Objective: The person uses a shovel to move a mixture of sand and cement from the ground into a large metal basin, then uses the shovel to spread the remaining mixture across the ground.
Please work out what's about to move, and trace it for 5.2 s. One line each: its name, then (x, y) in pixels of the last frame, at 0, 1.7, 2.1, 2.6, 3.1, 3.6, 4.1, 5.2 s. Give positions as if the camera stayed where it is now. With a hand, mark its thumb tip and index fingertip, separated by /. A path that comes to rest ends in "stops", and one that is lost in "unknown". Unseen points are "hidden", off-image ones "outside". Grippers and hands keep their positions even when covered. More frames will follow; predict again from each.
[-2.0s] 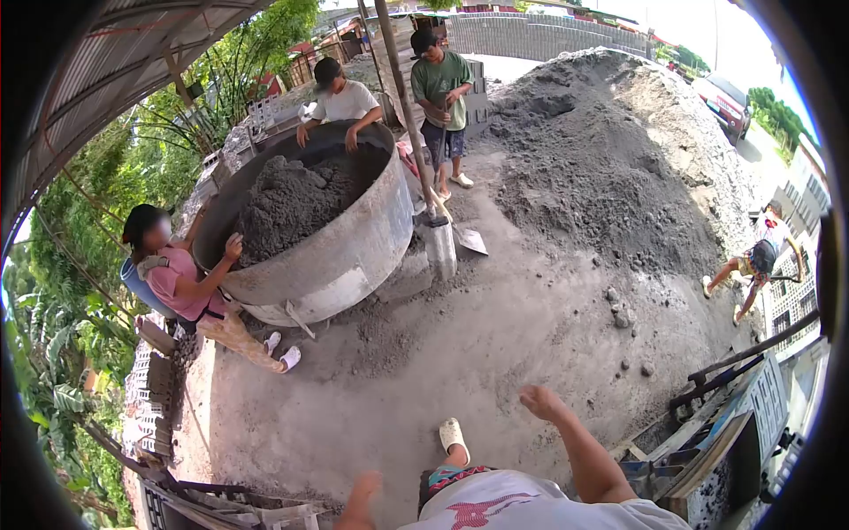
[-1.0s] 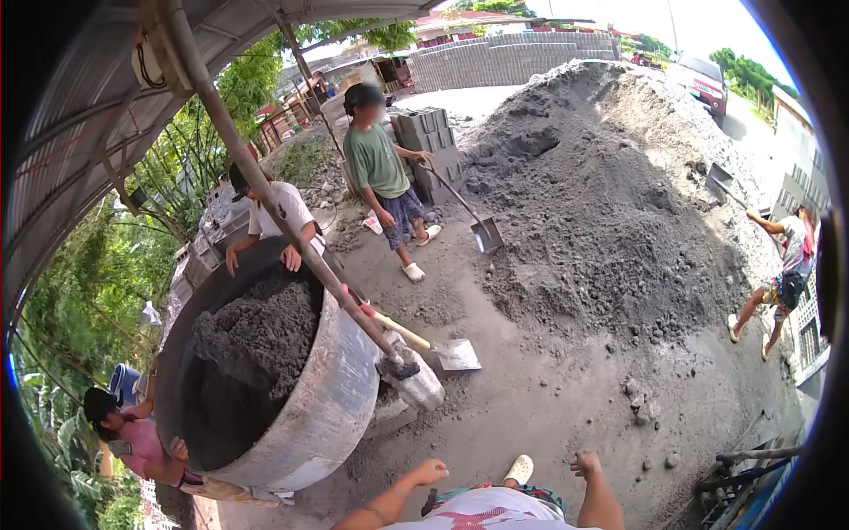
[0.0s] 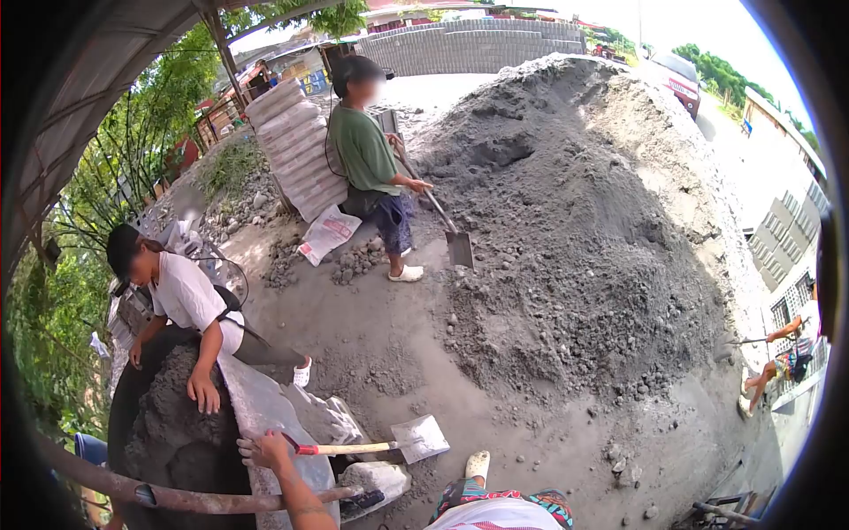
shovel with wooden shaft and red D-grip: (356, 448) (370, 445) (388, 430) (430, 443) (450, 517) outside outside outside
left hand: (273, 434)/(241, 431) (296, 425)/(282, 429) (362, 398)/(343, 395) (473, 441)/(450, 432) outside outside unknown
right hand: (567, 529)/(563, 529) (585, 463)/(584, 457) (570, 448)/(567, 451) (607, 488)/(606, 484) (610, 466)/(607, 469) outside unknown

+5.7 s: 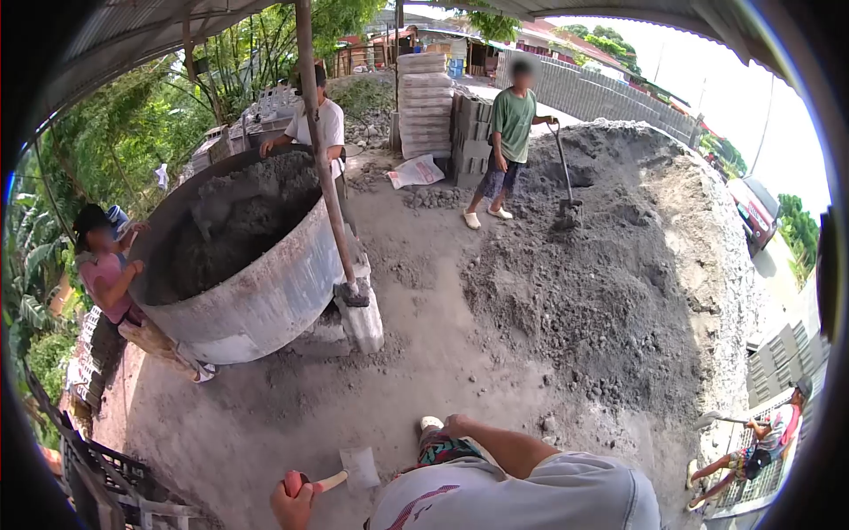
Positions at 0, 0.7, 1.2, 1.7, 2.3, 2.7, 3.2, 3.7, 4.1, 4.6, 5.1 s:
shovel with wooden shaft and red D-grip: (330, 481) (228, 416) (229, 373) (213, 359) (199, 475) (190, 460) (193, 443) (197, 453) (202, 469) (215, 519) (190, 405)
left hand: (305, 486)/(298, 487) (174, 365)/(208, 371) (245, 372)/(251, 382) (213, 417)/(210, 414) (199, 495)/(200, 492) (191, 472)/(192, 474) (193, 457)/(192, 457) (199, 471)/(198, 471) (205, 487)/(204, 485) outside (213, 445)/(215, 442)
right hand: (442, 432)/(447, 429) (259, 463)/(260, 460) (219, 344)/(224, 348) (214, 300)/(213, 314) (290, 442)/(301, 441) (287, 448)/(296, 450) (315, 489)/(322, 494) (228, 408)/(240, 406) (223, 436)/(233, 432) (245, 424)/(257, 420) (186, 320)/(194, 305)

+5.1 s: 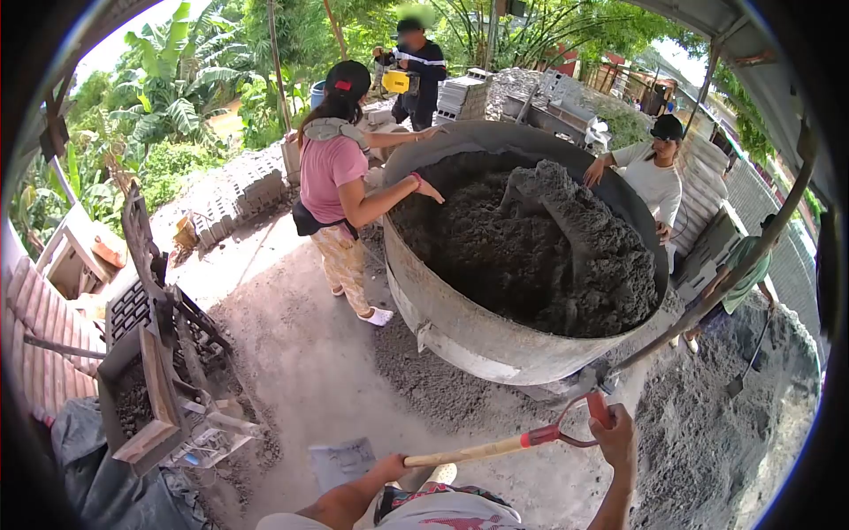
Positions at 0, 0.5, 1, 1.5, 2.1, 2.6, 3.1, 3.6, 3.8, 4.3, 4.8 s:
shovel with wooden shaft and red D-grip: (458, 456) (478, 421) (471, 440) (441, 496) outside outside outside outside outside outside outside
metal discharge lever of the mixer: (423, 337) (423, 337) (422, 339) (403, 344) (424, 321) (426, 314) stops
left hand: (415, 470)/(412, 461) (414, 370)/(412, 366) (412, 352)/(415, 342) (421, 333)/(411, 346) (430, 358)/(424, 337) (344, 483)/(347, 473) (369, 487)/(370, 480) (358, 501)/(354, 494) (317, 450)/(312, 446) (321, 470)/(320, 467) (334, 478)/(329, 474)
right hand: (596, 423)/(608, 404) (501, 461)/(511, 441) (451, 480)/(470, 474) outside outside outside outside outside outside outside outside

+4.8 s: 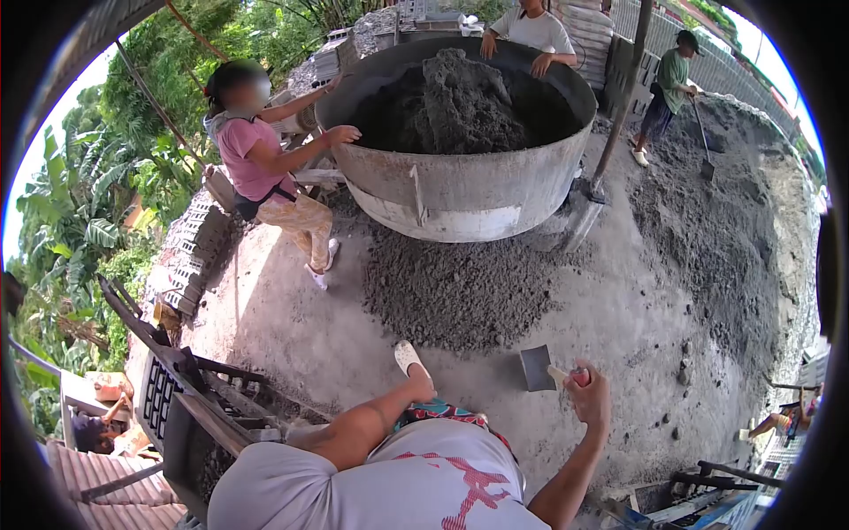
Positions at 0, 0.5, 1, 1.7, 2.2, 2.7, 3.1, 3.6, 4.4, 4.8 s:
shovel with wooden shaft and red D-grip: (558, 375) (559, 376) (573, 384) (594, 392) (600, 397) (562, 372) (493, 398) (447, 380) (462, 391) (471, 396)
left hand: (434, 394)/(427, 395) (423, 399)/(418, 403) (431, 398)/(428, 400) (444, 389)/(435, 390) (447, 388)/(435, 392) (476, 375)/(463, 384) (479, 351)/(473, 363) (428, 333)/(426, 347) (455, 349)/(450, 353) (466, 351)/(462, 353)
right hand: (570, 379)/(578, 364) (561, 386)/(571, 370) (576, 403)/(583, 384) (628, 395)/(630, 385) (638, 405)/(642, 396) (564, 395)/(571, 369) (562, 499)/(562, 478) (557, 466)/(561, 459) (573, 484)/(554, 490) (562, 493)/(545, 500)

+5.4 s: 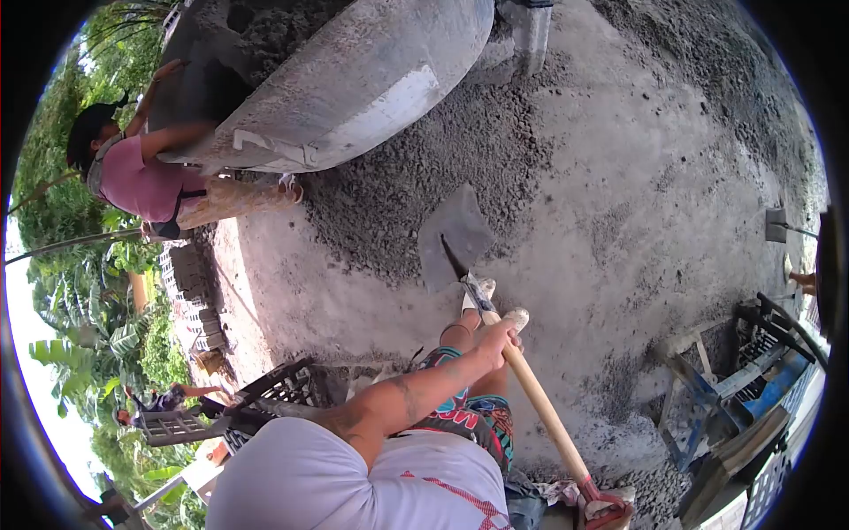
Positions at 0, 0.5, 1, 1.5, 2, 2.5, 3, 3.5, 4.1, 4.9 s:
shovel with wooden shaft and red D-grip: (516, 360) (417, 213) (423, 243) (449, 287) (509, 346) (579, 373) (463, 185) (480, 212) (559, 292) (407, 247)
left hand: (516, 322)/(510, 328) (406, 178)/(405, 180) (405, 198)/(396, 202) (430, 237)/(421, 238) (484, 272)/(469, 267) (584, 343)/(580, 346) (436, 141)/(433, 147) (452, 171)/(445, 174) (545, 248)/(544, 254) (402, 203)/(402, 206)
right hand: (629, 494)/(611, 495) (520, 309)/(504, 315) (523, 355)/(506, 363) (547, 408)/(530, 417) (606, 449)/(596, 461) (651, 492)/(631, 488) (576, 264)/(568, 271) (591, 325)/(581, 333) (645, 398)/(636, 406) (473, 355)/(460, 359)

